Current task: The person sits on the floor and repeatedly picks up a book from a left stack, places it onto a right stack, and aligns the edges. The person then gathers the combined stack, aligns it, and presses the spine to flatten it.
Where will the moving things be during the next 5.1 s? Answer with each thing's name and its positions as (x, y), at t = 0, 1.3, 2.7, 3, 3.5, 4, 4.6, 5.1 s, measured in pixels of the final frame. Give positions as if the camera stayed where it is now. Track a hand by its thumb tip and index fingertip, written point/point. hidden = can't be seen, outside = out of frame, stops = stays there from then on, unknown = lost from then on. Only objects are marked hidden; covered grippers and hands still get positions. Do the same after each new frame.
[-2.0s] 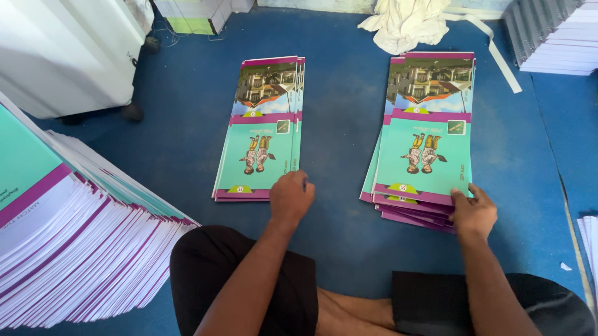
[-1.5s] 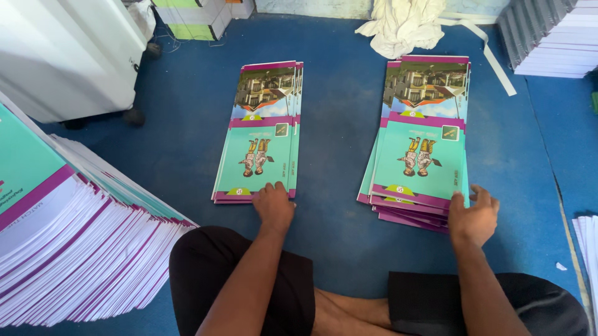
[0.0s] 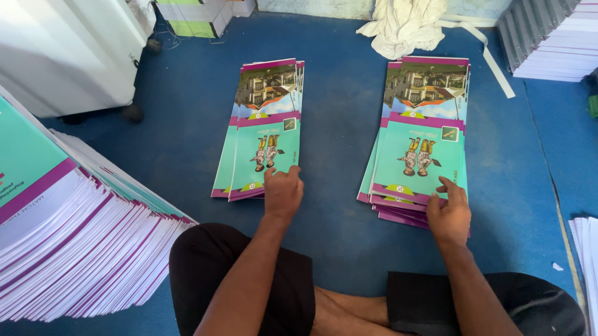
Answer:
teal and purple booklet: (266, 126) (259, 126) (277, 135) (280, 134) (290, 126) (345, 100) (395, 126) (414, 128)
left hand: (300, 180)/(298, 170) (288, 175)/(283, 163) (332, 192)/(317, 173) (297, 159)/(298, 169) (302, 157)/(300, 171) (308, 162)/(305, 173) (314, 167)/(306, 181) (309, 178)/(304, 179)
right hand: (435, 196)/(443, 178) (397, 200)/(397, 183) (330, 159)/(312, 174) (318, 177)/(312, 173) (334, 181)/(336, 167) (387, 174)/(393, 157) (434, 185)/(442, 170) (450, 191)/(454, 183)

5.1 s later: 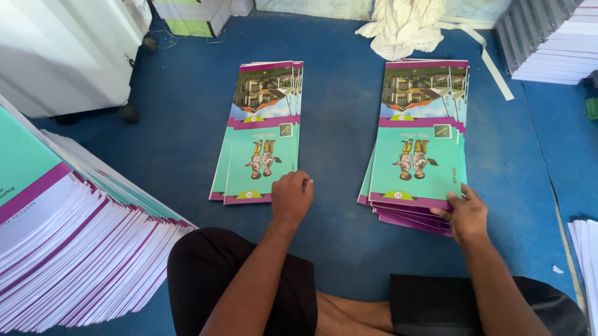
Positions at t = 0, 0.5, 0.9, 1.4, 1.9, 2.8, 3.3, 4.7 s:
teal and purple booklet: (263, 129) (263, 129) (263, 129) (262, 125) (267, 128) (268, 131) (277, 137) (336, 123)
left hand: (311, 181)/(307, 181) (300, 204)/(277, 177) (301, 202)/(287, 183) (292, 176)/(287, 176) (299, 176)/(295, 177) (315, 183)/(309, 182) (330, 191)/(329, 180) (327, 187)/(322, 184)
right hand: (453, 194)/(457, 185) (453, 194)/(461, 187) (455, 202)/(467, 199) (455, 201)/(459, 191) (446, 198)/(451, 183) (341, 161)/(337, 175) (327, 169)/(319, 186) (374, 175)/(372, 163)

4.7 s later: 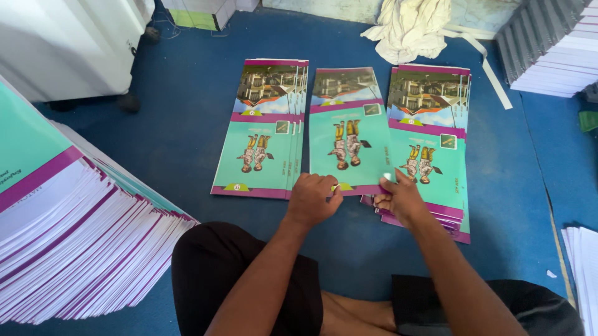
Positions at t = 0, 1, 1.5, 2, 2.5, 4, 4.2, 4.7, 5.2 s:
teal and purple booklet: (349, 126) (387, 110) (426, 116) (433, 133) (432, 133) (422, 131) stops
teal and purple booklet: (259, 125) (259, 125) (259, 125) (259, 125) (259, 125) (311, 129) (307, 127) (285, 125) (260, 125)
left hand: (339, 189)/(334, 186) (338, 190)/(333, 190) (338, 192)/(334, 192) (338, 195)/(334, 194) (322, 193)/(317, 183) (315, 181)/(311, 180) (317, 182)/(314, 173) (320, 179)/(319, 169) (323, 177)/(323, 174)
right hand: (382, 179)/(380, 168) (422, 182)/(429, 162) (448, 188)/(457, 170) (448, 194)/(457, 185) (442, 203)/(461, 197) (446, 198)/(453, 185) (431, 194)/(434, 183) (362, 184)/(361, 173) (337, 165)/(322, 174)

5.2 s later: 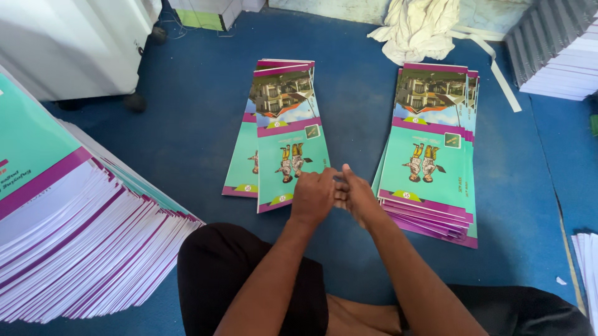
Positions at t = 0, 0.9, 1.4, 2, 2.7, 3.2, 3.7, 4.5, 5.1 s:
teal and purple booklet: (289, 133) (294, 140) (300, 134) (344, 120) (408, 124) (439, 132) (445, 136) (435, 136) (435, 136)
teal and purple booklet: (246, 133) (246, 133) (246, 133) (246, 133) (246, 133) (246, 133) (246, 133) (324, 130) (340, 130)
left hand: (333, 180)/(333, 176) (332, 183)/(333, 178) (332, 182)/(333, 177) (331, 181)/(332, 177) (334, 187)/(335, 183) (328, 192)/(326, 174) (310, 210)/(293, 187) (301, 195)/(299, 190) (315, 180)/(316, 166)
right hand: (347, 167)/(331, 177) (340, 192)/(331, 197) (342, 195)/(337, 183) (381, 181)/(383, 165) (438, 189)/(436, 177) (462, 199)/(462, 191) (463, 205)/(486, 200) (478, 198)/(496, 196) (467, 197)/(476, 188)

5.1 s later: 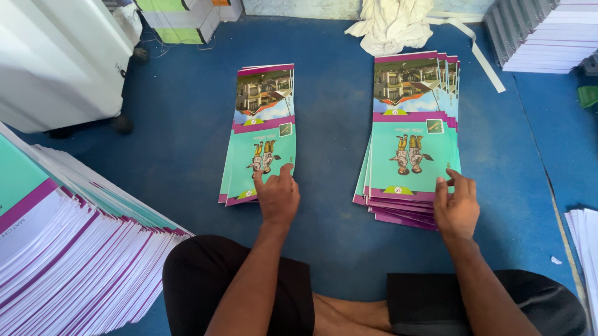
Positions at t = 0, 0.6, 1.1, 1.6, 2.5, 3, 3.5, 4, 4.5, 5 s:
teal and purple booklet: (263, 131) (261, 134) (258, 133) (263, 141) (273, 124) (308, 108) (365, 107) (387, 116) (387, 122) (371, 123)
teal and purple booklet: (227, 154) (227, 154) (227, 154) (227, 154) (227, 154) (227, 154) (227, 154) (227, 154) (227, 154) (223, 132)
left hand: (292, 179)/(289, 164) (299, 182)/(296, 170) (308, 182)/(302, 168) (323, 193)/(320, 177) (305, 179)/(305, 179) (300, 175)/(301, 177) (300, 177)/(302, 177) (286, 178)/(285, 174) (280, 195)/(271, 189) (279, 202)/(270, 190)
right hand: (440, 180)/(450, 171) (374, 179)/(380, 168) (324, 161)/(327, 163) (322, 173)/(312, 180) (332, 184)/(333, 168) (364, 175)/(373, 159) (410, 177)/(418, 160) (428, 182)/(436, 168) (433, 179)/(442, 177) (440, 184)/(446, 176)

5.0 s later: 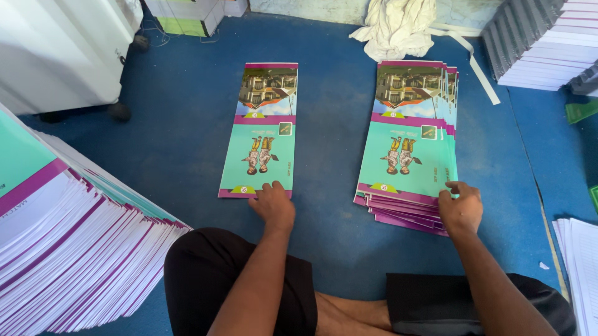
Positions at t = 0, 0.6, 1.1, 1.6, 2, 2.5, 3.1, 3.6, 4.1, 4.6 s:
teal and purple booklet: (263, 127) (266, 131) (265, 136) (271, 140) (277, 140) (302, 123) (363, 123) (393, 126) stops
left hand: (285, 203)/(276, 190) (297, 203)/(296, 200) (308, 212)/(306, 193) (310, 204)/(304, 189) (304, 196)/(303, 179) (294, 184)/(281, 169) (303, 192)/(288, 176) (311, 198)/(300, 180) (331, 209)/(324, 193) (372, 223)/(364, 187)
right hand: (445, 193)/(450, 186) (394, 186)/(395, 175) (330, 190)/(336, 179) (321, 197)/(327, 198) (326, 200)/(321, 193) (350, 181)/(351, 168) (407, 181)/(413, 169) (436, 190)/(442, 181) (454, 193)/(458, 197) (460, 187)/(470, 203)

